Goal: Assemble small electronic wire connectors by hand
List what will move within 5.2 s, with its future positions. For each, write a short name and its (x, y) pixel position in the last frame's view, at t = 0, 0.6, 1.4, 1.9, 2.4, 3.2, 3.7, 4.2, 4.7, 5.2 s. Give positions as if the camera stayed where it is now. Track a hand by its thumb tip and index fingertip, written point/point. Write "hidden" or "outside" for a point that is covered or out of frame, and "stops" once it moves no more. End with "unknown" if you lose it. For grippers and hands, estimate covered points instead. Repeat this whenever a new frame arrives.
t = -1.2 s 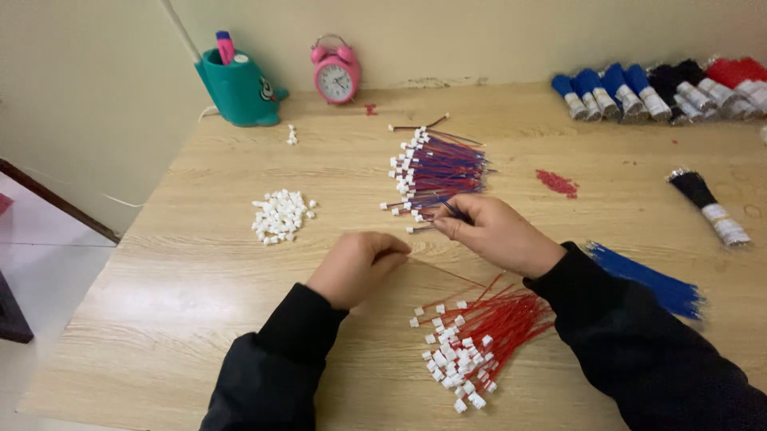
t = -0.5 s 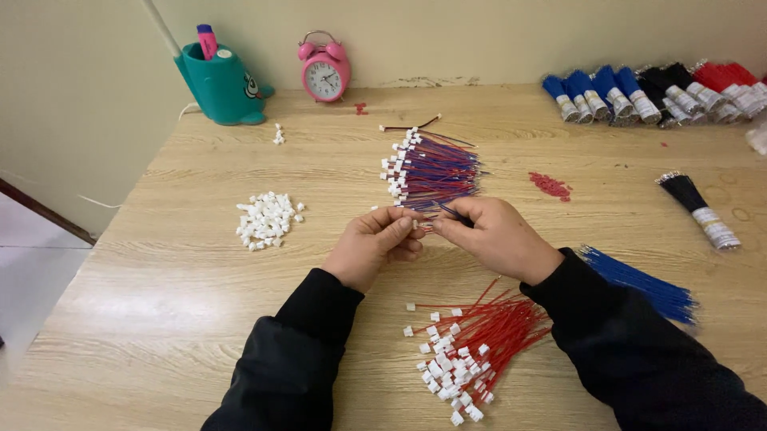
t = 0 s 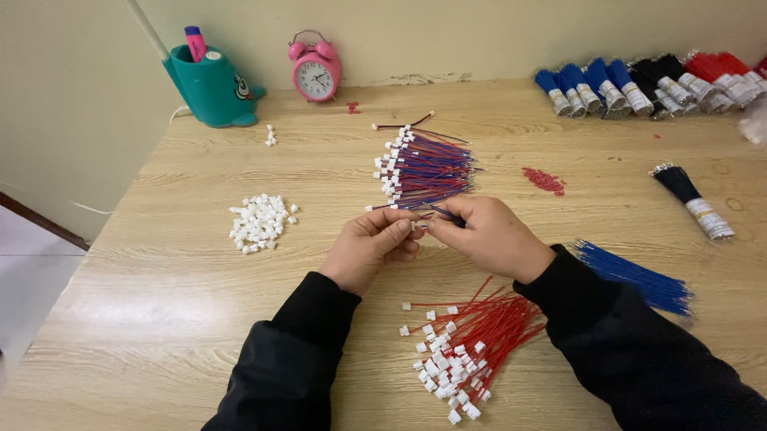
red wire with white connector: (437, 304) (437, 304) (421, 234) (426, 236) (423, 229) (456, 251) (455, 252) (429, 234) (430, 219) (424, 229)
small bunch of blue wires: (449, 215) (448, 207) (439, 219) (440, 219) (445, 210) (451, 214) (450, 215) (447, 219) (431, 202) (443, 203)
left hand: (408, 223)/(415, 218) (411, 222)/(413, 215) (410, 251)/(418, 243) (414, 230)/(415, 225) (406, 226)/(412, 215) (405, 224)/(414, 214) (405, 224)/(414, 215) (412, 226)/(417, 216) (407, 228)/(408, 212) (457, 314)/(455, 300)
right hand: (434, 226)/(433, 228) (434, 207)/(434, 217) (434, 225)/(430, 225) (426, 229)/(423, 222) (434, 216)/(430, 219) (432, 228)/(432, 223) (433, 229)/(434, 225) (432, 232)/(430, 227) (437, 196)/(434, 203) (443, 199)/(440, 200)

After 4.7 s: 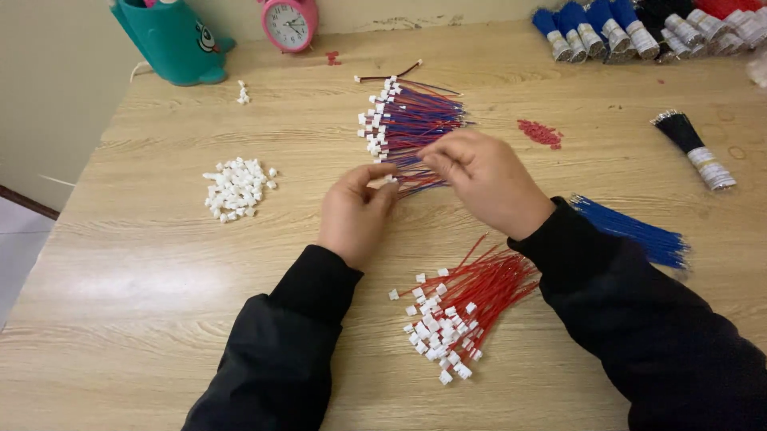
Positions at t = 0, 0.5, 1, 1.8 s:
red wire with white connector: (469, 253) (471, 258) (467, 230) (409, 186)
small bunch of blue wires: (418, 159) (432, 160) (426, 168) (421, 177)
left hand: (394, 189)/(395, 172) (447, 278)/(446, 263) (430, 233)/(436, 220) (391, 185)/(400, 186)
right hand: (424, 152)/(421, 160) (432, 156)/(429, 157) (426, 173)/(422, 171) (415, 184)/(419, 189)

